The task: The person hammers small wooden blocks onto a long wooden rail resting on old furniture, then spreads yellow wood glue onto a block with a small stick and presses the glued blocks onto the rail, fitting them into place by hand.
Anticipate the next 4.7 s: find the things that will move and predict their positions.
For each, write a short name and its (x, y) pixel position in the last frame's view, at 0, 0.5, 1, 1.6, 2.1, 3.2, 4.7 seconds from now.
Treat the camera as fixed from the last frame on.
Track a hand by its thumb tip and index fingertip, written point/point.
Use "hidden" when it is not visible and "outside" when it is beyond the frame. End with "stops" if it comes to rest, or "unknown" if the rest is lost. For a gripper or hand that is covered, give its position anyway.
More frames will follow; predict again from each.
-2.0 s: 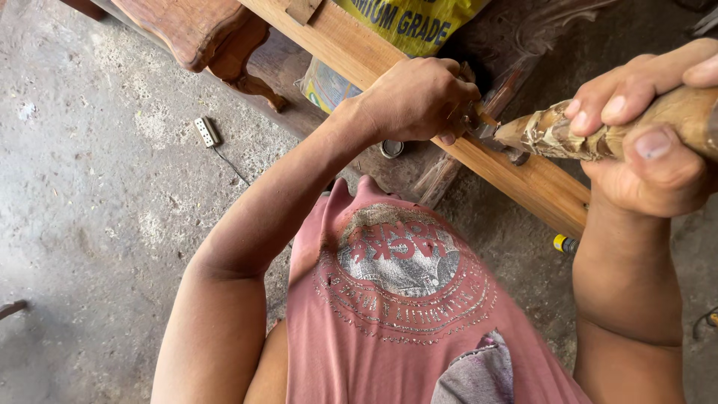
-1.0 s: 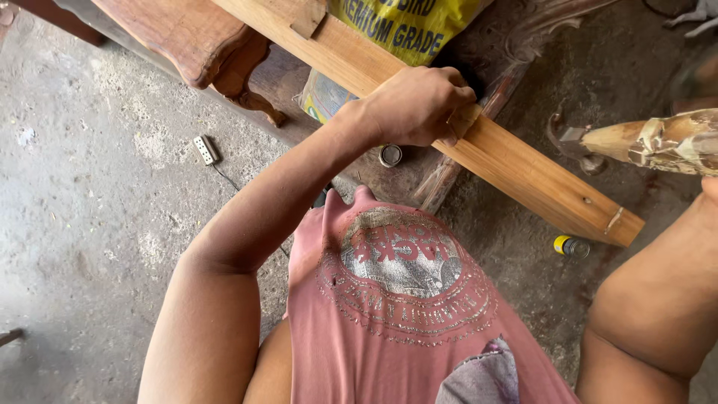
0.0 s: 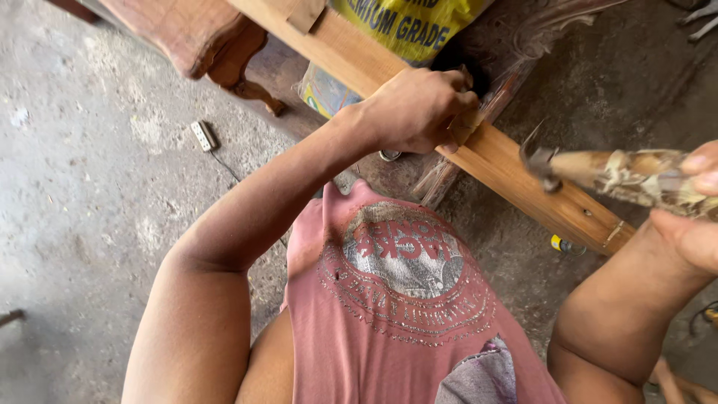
claw hammer with wooden handle: (623, 175) (639, 177) (513, 282) (329, 133) (314, 128) stops
left hand: (456, 144)/(461, 119) (452, 149)/(493, 61) (289, 141)/(291, 152) (279, 157)/(287, 155) (321, 156)/(323, 162) outside (246, 79)/(228, 13)
right hand: (662, 176)/(700, 149) (620, 173)/(668, 148) (454, 269)/(499, 261) (295, 116)/(314, 104) (330, 144)/(340, 139) (212, 63)/(215, 63) (398, 125)/(404, 121)

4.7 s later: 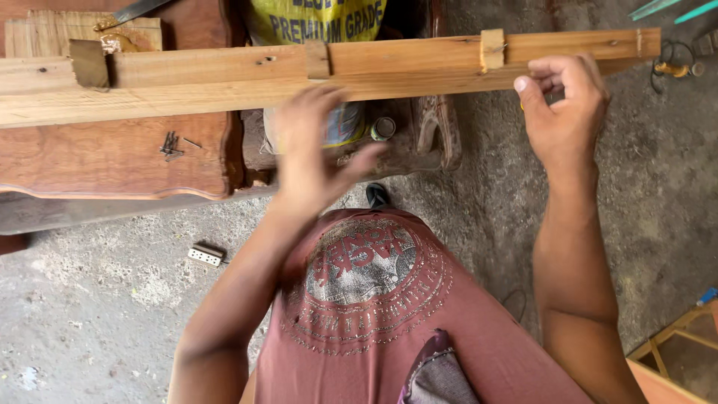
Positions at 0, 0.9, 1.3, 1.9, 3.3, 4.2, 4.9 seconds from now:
small metal nail: hidden hidden hidden hidden (491, 119) (330, 172) (383, 123)
left hand: (370, 147)/(337, 99) (505, 66)/(505, 35) (503, 68)/(504, 38) (507, 70)/(507, 31) (486, 133)/(489, 119) (329, 178)/(325, 171) (332, 190)/(336, 186)
right hand: (520, 83)/(530, 74) (518, 35)/(529, 42) (516, 41)/(528, 47) (548, 18)/(558, 35) (493, 118)/(504, 120) (490, 100)/(490, 85) (353, 179)/(350, 157)

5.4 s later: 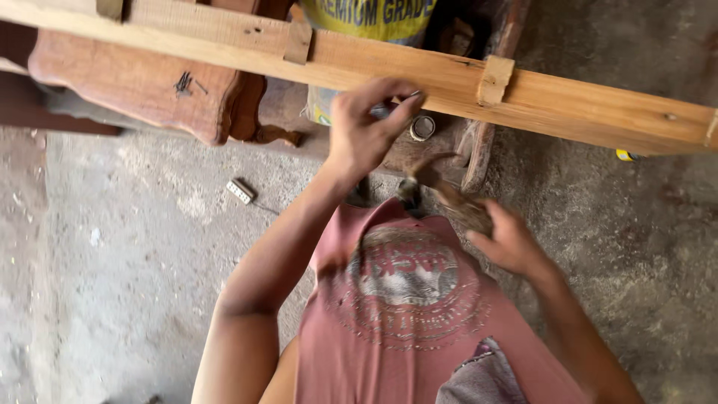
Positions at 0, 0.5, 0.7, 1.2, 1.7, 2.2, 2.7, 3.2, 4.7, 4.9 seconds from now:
claw hammer with wooden handle: (452, 196) (570, 198) (566, 183) (574, 159) (572, 147) (560, 131) (547, 122) (563, 122) (559, 113) (540, 119)
small metal nail: (413, 94) (481, 60) (485, 58) (489, 56) (487, 56) (491, 61) (491, 62) (491, 66) hidden hidden
left hand: (414, 103)/(412, 95) (472, 73)/(476, 61) (474, 71)/(479, 57) (477, 68)/(483, 53) (479, 65)/(481, 52) (481, 71)/(483, 63) (482, 74)/(484, 66) (482, 76)/(484, 68) (491, 103)/(507, 46) (492, 101)/(506, 51)
right hand: (465, 235)/(472, 204) (529, 256)/(567, 223) (528, 239)/(571, 210) (534, 218)/(587, 189) (537, 207)/(598, 173) (536, 194)/(584, 129) (533, 186)/(567, 122) (538, 178)/(581, 116) (541, 186)/(584, 116) (536, 185)/(576, 116)

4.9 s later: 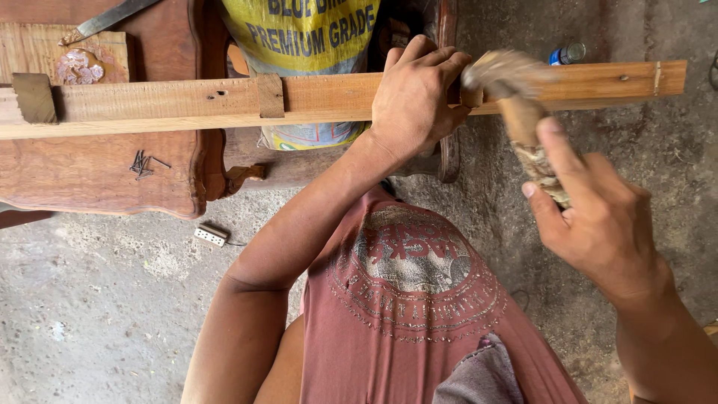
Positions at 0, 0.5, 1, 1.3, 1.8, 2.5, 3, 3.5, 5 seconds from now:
claw hammer with wooden handle: (527, 129) (554, 124) (531, 130) (536, 130) (535, 128) (530, 125) (576, 109) (559, 114) (495, 135)
left hand: (464, 109)/(467, 61) (461, 111)/(468, 59) (462, 109)/(469, 57) (463, 111)/(469, 58) (460, 112)/(466, 58) (462, 110)/(469, 57) (463, 111)/(470, 60) (459, 111)/(466, 58) (176, 203)/(170, 197)
right hand: (533, 185)/(560, 121) (535, 181)/(572, 120) (535, 183)/(562, 118) (546, 191)/(562, 132) (539, 189)/(551, 124) (534, 184)/(557, 116) (539, 173)/(578, 107) (531, 173)/(574, 108) (502, 186)/(518, 124)

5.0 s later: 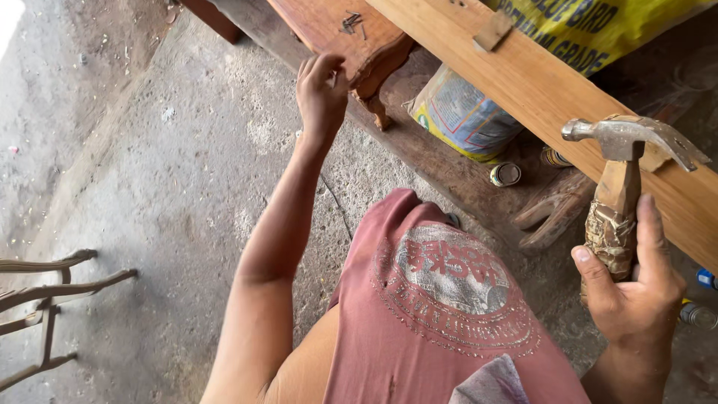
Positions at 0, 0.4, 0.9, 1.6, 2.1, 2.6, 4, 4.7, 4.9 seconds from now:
claw hammer with wooden handle: (616, 202) (597, 223) (673, 311) outside outside outside outside outside outside
small metal nail: hidden hidden hidden (593, 148) (624, 140) (633, 145) (698, 140) (688, 161) (688, 161)
left hand: (344, 62)/(345, 55) (362, 43)/(365, 45) (365, 28)/(363, 19) (599, 155)/(602, 144) (634, 156)/(642, 144) (643, 159)/(650, 148) (699, 158)/(710, 147) (670, 192)/outside (676, 195)/outside
right hand: (581, 250)/(646, 208) (547, 263)/(623, 230) (600, 330)/(710, 323) outside outside outside outside outside outside

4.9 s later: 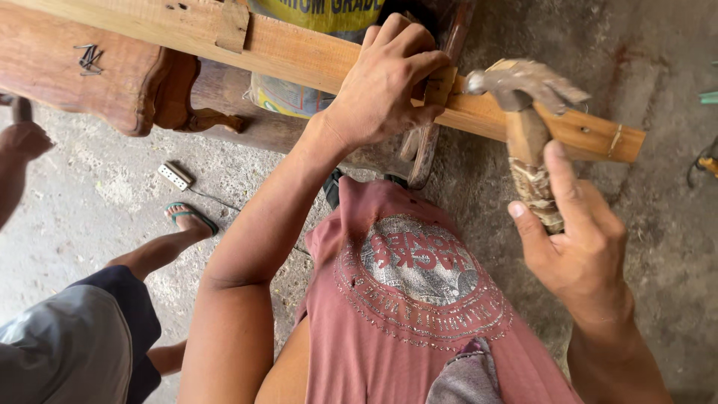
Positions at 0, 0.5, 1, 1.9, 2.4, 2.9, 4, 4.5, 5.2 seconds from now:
claw hammer with wooden handle: (528, 146) (594, 147) (501, 148) (546, 153) (494, 137) (529, 139) (496, 131) (561, 129) (449, 164)
left hand: (432, 113)/(449, 70) (433, 104)/(445, 73) (429, 101)/(441, 65) (425, 105)/(436, 71) (430, 98)/(436, 74) (431, 101)/(437, 74) (428, 100)/(442, 57) (408, 97)/(420, 43) (280, 206)/(280, 214)
right hand: (520, 205)/(563, 149) (526, 194)/(587, 145) (501, 200)/(547, 148) (502, 204)/(567, 163) (484, 190)/(530, 146) (502, 185)/(549, 134) (501, 183)/(540, 121) (534, 182)/(589, 132) (466, 199)/(465, 141)

